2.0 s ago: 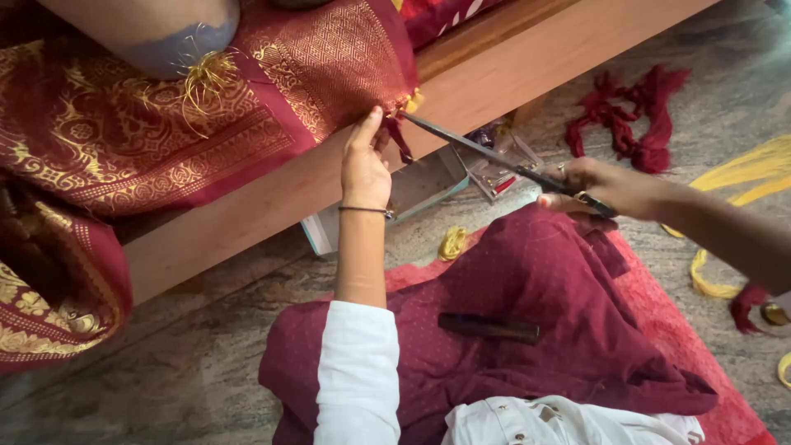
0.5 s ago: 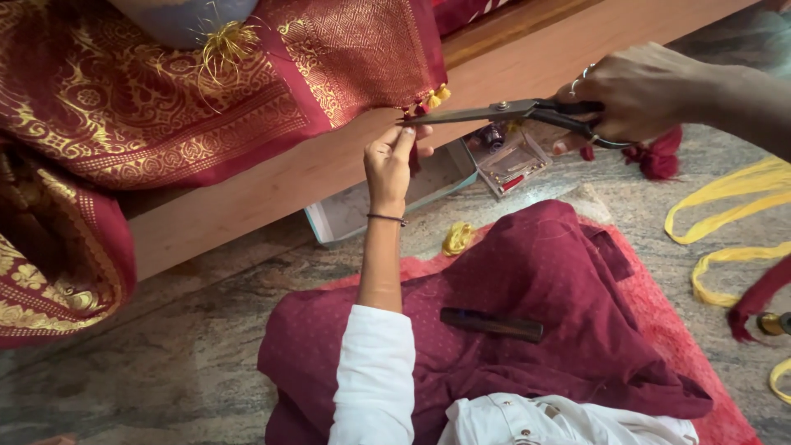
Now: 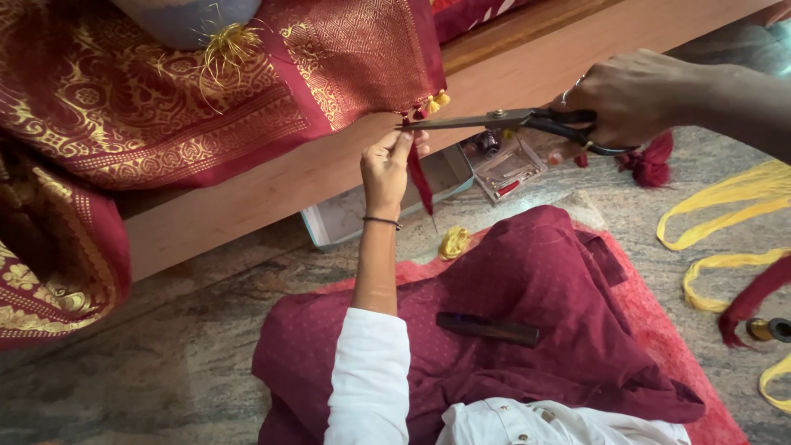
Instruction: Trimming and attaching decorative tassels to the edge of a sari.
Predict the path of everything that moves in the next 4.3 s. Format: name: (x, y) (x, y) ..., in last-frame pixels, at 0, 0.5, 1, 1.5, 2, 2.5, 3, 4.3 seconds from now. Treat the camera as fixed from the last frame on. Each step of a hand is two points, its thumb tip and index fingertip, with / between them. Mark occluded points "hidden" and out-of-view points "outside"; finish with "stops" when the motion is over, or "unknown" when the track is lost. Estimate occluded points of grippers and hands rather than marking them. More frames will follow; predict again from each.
black-handled scissors: (522, 119) (520, 120) (519, 123) (560, 372) (532, 386) stops
red thread bundle with needle: (420, 179) (413, 169) (416, 170) (407, 192) (429, 211) (521, 289) (507, 285) (507, 285)
left hand: (406, 132)/(421, 133) (408, 131)/(422, 131) (409, 131)/(421, 134) (390, 151)/(403, 150) (399, 178)/(412, 175) (370, 205)/(367, 210) (372, 125)/(379, 120) (381, 111)/(393, 101)
right hand: (557, 161)/(559, 116) (562, 163)/(565, 121) (560, 168)/(587, 129) (596, 405)/(590, 369) (451, 244)/(450, 232) (564, 309)/(574, 316) (446, 104)/(428, 111) (454, 79)/(448, 74)

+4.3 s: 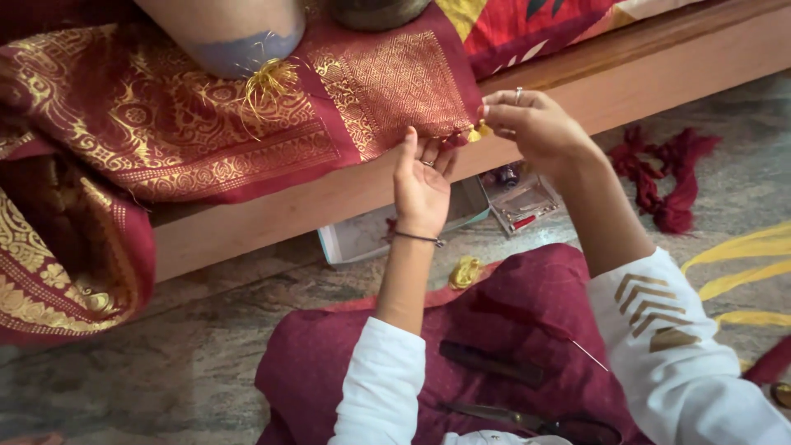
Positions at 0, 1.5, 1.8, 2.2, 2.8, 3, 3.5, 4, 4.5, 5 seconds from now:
red thread bundle with needle: (525, 316) (532, 322) (514, 296) (413, 322) (388, 333) stops
yellow thread bundle with needle: (465, 273) (465, 273) (465, 273) (465, 273) (461, 259) (463, 251) (470, 227) (475, 262) (463, 247) (502, 242)
left hand: (410, 137)/(423, 128) (478, 153)/(479, 147) (439, 162)/(440, 156) (356, 180)/(357, 177) (408, 235)/(414, 232) (407, 239)/(413, 237) (444, 233)/(442, 231) (460, 244)/(461, 231) (447, 231)/(448, 222) (482, 228)/(487, 219)
right hand: (484, 112)/(478, 107) (595, 365)/(591, 369) (545, 322)/(551, 316) (407, 396)/(387, 393) (463, 263)/(460, 259) (468, 255)/(465, 255) (481, 216)/(481, 211) (468, 250)/(467, 245) (486, 245)/(483, 237) (506, 204)/(502, 211)

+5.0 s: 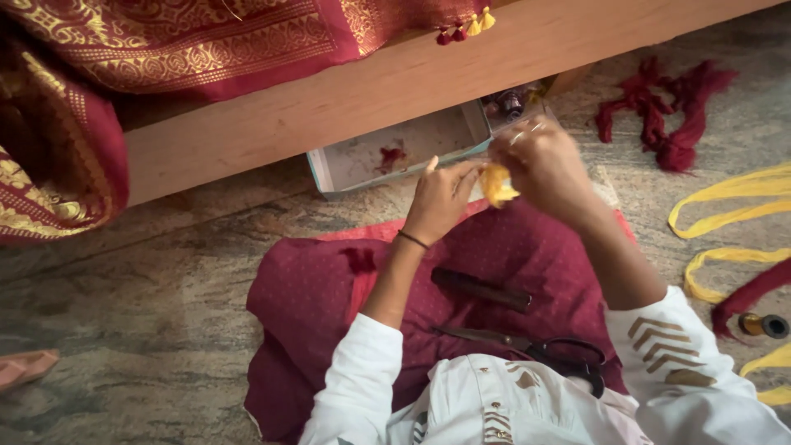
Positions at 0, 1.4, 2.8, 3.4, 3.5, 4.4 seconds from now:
dark brown comb: (482, 289) (482, 289) hidden (528, 225) (592, 212) (574, 209)
yellow thread bundle with needle: (497, 185) (529, 177) (571, 215) (580, 215) (567, 227) (560, 220)
left hand: (478, 174)/(483, 165) (473, 188)/(484, 166) (526, 243)/(539, 241) (521, 244)/(532, 243) (513, 243)/(525, 243) (500, 247)/(511, 244)
right hand: (504, 148)/(499, 156) (542, 113)/(537, 107) (538, 314)/(535, 302) (559, 238)/(555, 220) (590, 219)/(584, 202) (588, 231)/(590, 210)

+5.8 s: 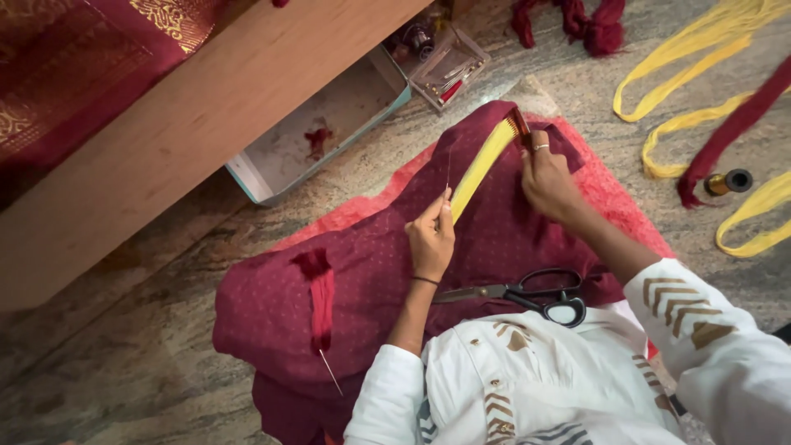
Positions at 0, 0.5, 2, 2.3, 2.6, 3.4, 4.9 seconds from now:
dark brown comb: (523, 133) (532, 141) (531, 147) (574, 123) (628, 64) (549, 161) (553, 133)
yellow thread bundle with needle: (482, 167) (476, 175) (470, 183) (478, 167) (509, 113) (484, 167) (460, 182)
left hand: (445, 204)/(448, 189) (437, 214)/(438, 198) (433, 224)/(431, 210) (452, 195)/(461, 196) (491, 94)/(511, 81) (438, 198)/(447, 202) (411, 212)/(410, 205)
right hand: (527, 150)/(531, 140) (551, 144)/(537, 121) (528, 161)/(514, 144) (594, 97)/(581, 92) (617, 99)/(622, 101) (546, 183)/(541, 181) (568, 161)/(565, 153)

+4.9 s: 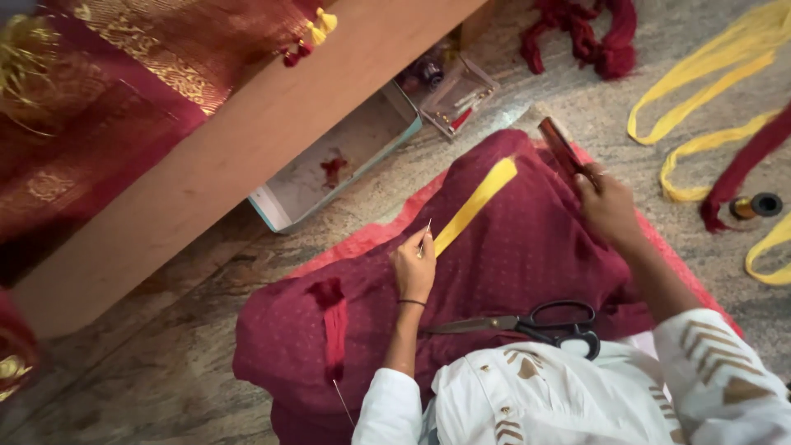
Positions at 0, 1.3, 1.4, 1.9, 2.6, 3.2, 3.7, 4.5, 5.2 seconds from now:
dark brown comb: (566, 155) (491, 320) stops
yellow thread bundle with needle: (476, 203) (395, 165) (393, 159) (367, 162) (352, 170) (342, 165) (349, 190) (370, 170) (364, 165)
maroon and gold sari: (80, 130) (80, 130) (80, 130) (83, 161) (78, 164) (86, 164) (91, 158) (98, 154) (102, 154)
left hand: (428, 234)/(427, 226) (293, 101)/(301, 95) (295, 105)/(303, 100) (302, 104)/(312, 111) (301, 112)/(317, 123) (303, 114)/(316, 115) (298, 107)/(309, 111) (314, 100)/(329, 119) (310, 104)/(325, 115)
right hand: (582, 180)/(578, 173) (362, 123)/(357, 119) (362, 117)/(355, 111) (341, 113)/(334, 106) (328, 125)/(321, 122) (318, 120)/(314, 123) (325, 122)/(317, 120) (349, 114)/(344, 113) (340, 114)/(337, 112)

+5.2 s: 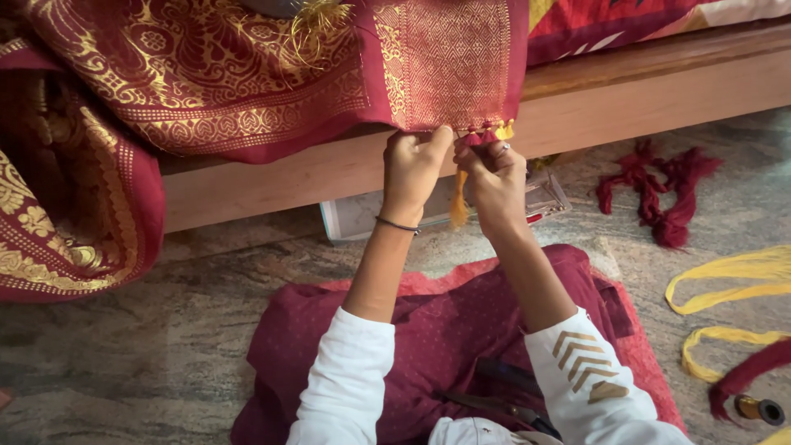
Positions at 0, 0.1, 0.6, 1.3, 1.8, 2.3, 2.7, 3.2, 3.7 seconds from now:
yellow thread bundle with needle: (459, 198) (455, 199) (460, 196) (456, 200) (453, 198) (442, 206) (446, 194) (437, 204) (456, 151)
left hand: (447, 131)/(449, 144) (445, 127)/(449, 139) (450, 130)/(445, 138) (447, 133)/(452, 151) (447, 131)/(448, 136) (446, 134)/(444, 132) (449, 133)/(440, 127) (441, 102)/(453, 120) (457, 140)/(439, 140)
right hand: (463, 149)/(460, 147) (464, 149)/(461, 145) (464, 149)/(461, 150) (461, 153)/(458, 151) (459, 152)/(456, 151) (453, 152)/(467, 136) (463, 124)/(458, 110) (466, 124)/(453, 130) (488, 127)/(483, 124)

